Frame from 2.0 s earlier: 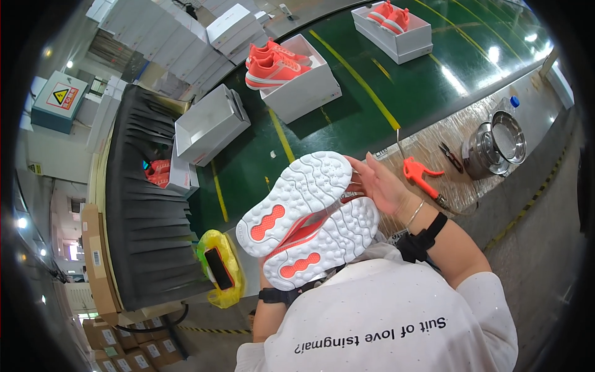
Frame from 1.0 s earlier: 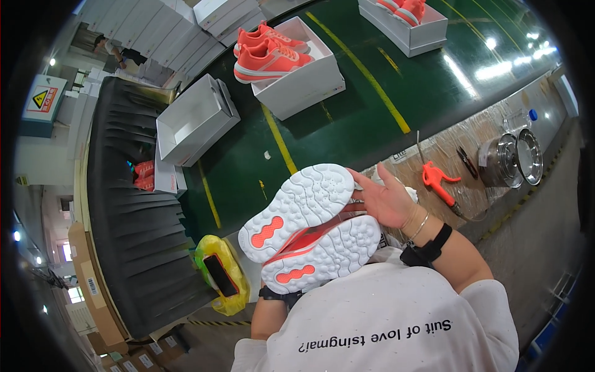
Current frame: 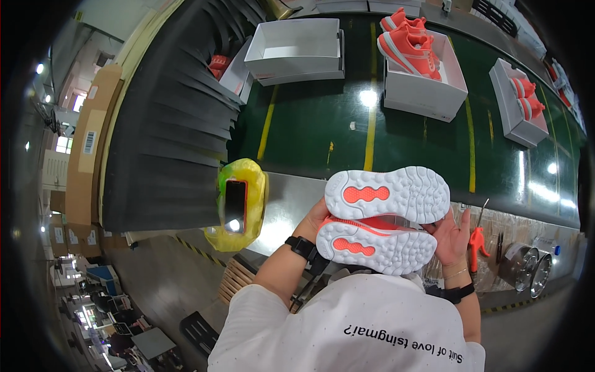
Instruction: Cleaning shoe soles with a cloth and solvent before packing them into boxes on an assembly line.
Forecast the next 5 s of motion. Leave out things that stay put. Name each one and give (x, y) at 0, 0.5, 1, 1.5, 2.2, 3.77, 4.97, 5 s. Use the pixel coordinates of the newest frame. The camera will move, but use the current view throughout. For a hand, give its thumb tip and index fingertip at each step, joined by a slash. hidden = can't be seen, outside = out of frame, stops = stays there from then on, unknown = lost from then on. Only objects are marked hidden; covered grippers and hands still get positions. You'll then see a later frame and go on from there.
pair of coral sneakers with white soles: (383, 220) (381, 222) (379, 221) (291, 92) (318, 40) (283, 41) stops
pair of coral sneakers with white soles: (408, 46) (408, 46) (408, 46) (408, 46) (408, 46) (384, 206) (367, 233) (369, 233)
small white cloth: hidden hidden hidden hidden hidden (441, 214) (397, 266) (402, 256)
left hand: (338, 184)/(361, 188) (332, 180)/(361, 187) (332, 180)/(358, 184) (258, 58)/(283, 67) (319, 32)/(308, 31) (410, 196)/(404, 177) (364, 247)/(370, 232) (366, 246)/(372, 231)
right hand: (468, 207)/(439, 193) (467, 208)/(438, 195) (465, 206)/(434, 193) (468, 207)/(441, 197) (474, 222)/(451, 212) (434, 227)/(440, 206) (401, 276)/(392, 261) (406, 272)/(396, 257)

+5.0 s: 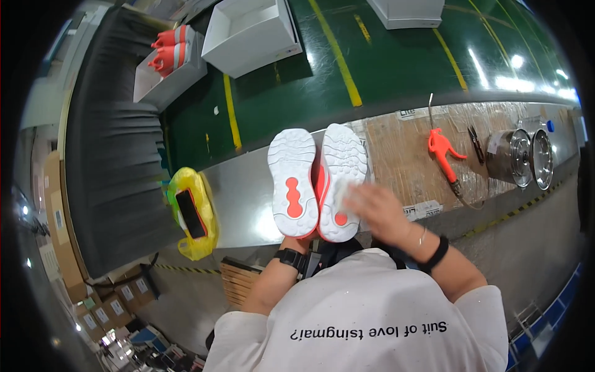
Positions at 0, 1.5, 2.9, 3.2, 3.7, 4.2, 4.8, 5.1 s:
pair of coral sneakers with white soles: (317, 183) (318, 193) (254, 97) (201, 41) (175, 64) stops
pair of coral sneakers with white soles: outside outside outside outside outside outside (406, 20) (385, 148)
small white cloth: (344, 193) (294, 131) (399, 102) (406, 126) (406, 130) (438, 144) (528, 147) (527, 147)
left hand: (315, 197)/(319, 180) (306, 191)/(306, 173) (230, 108)/(234, 84) (180, 47)/(179, 47) (260, 1)/outside (342, 4)/outside (324, 77)/(326, 45) (336, 195)/(331, 171)
right hand: (367, 208)/(345, 197) (302, 136)/(291, 130) (410, 97)/(401, 77) (414, 122)/(410, 105) (411, 128)/(409, 116) (446, 150)/(447, 134) (527, 165)/(528, 152) (528, 164)/(528, 152)

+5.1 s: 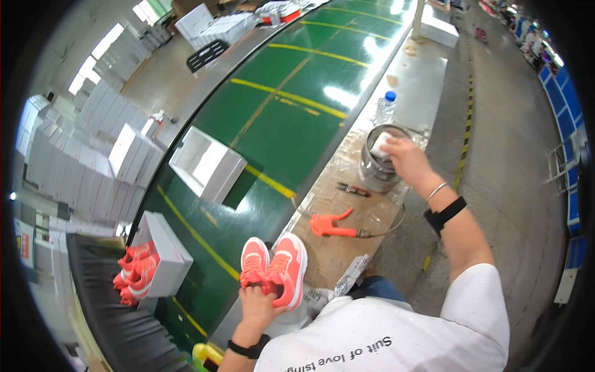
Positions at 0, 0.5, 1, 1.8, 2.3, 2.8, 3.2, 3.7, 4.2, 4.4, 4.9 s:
pair of coral sneakers with white soles: (274, 270) (263, 278) (282, 289) (281, 292) (284, 288) (288, 285) (282, 282) (293, 290) (276, 286) (257, 287) (235, 278)
small white cloth: (380, 145) (378, 138) (288, 314) (303, 292) (292, 323) (270, 306) (266, 324) (264, 295) (274, 289) (307, 254) (259, 275)
left hand: (286, 309)/(272, 297) (267, 299)/(271, 292) (265, 318)/(279, 298) (267, 314)/(275, 294) unknown
right hand: (394, 154)/(385, 148) (390, 150)/(377, 137) (312, 310)/(296, 313) (327, 291)/(307, 296) (314, 318)/(299, 324) (290, 296)/(273, 304) (285, 318)/(271, 327) (281, 287)/(264, 294) (289, 283)/(273, 280) (312, 252)/(298, 245) (281, 277)/(261, 277)

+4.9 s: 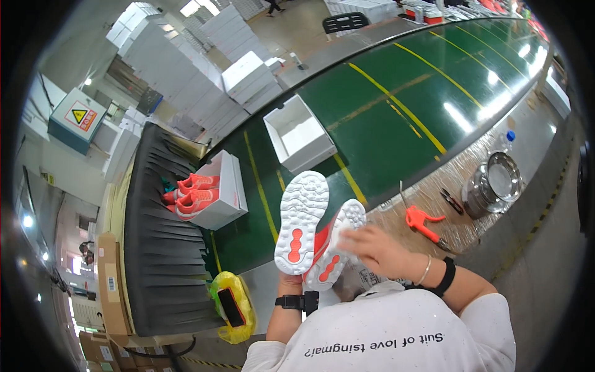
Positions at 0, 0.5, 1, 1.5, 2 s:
pair of coral sneakers with white soles: (318, 231) (268, 171) (292, 141) (281, 144) (281, 144)
small white cloth: (346, 238) (387, 234) (382, 239) (384, 219) (407, 215)
left hand: (287, 228)/(298, 207) (260, 179)/(257, 188) (283, 159)/(277, 150) (324, 229)/(322, 222) (355, 264)/(353, 257)
right hand: (364, 249)/(348, 240) (396, 241)/(389, 232) (390, 247)/(383, 238) (391, 238)/(383, 223) (410, 232)/(407, 214)

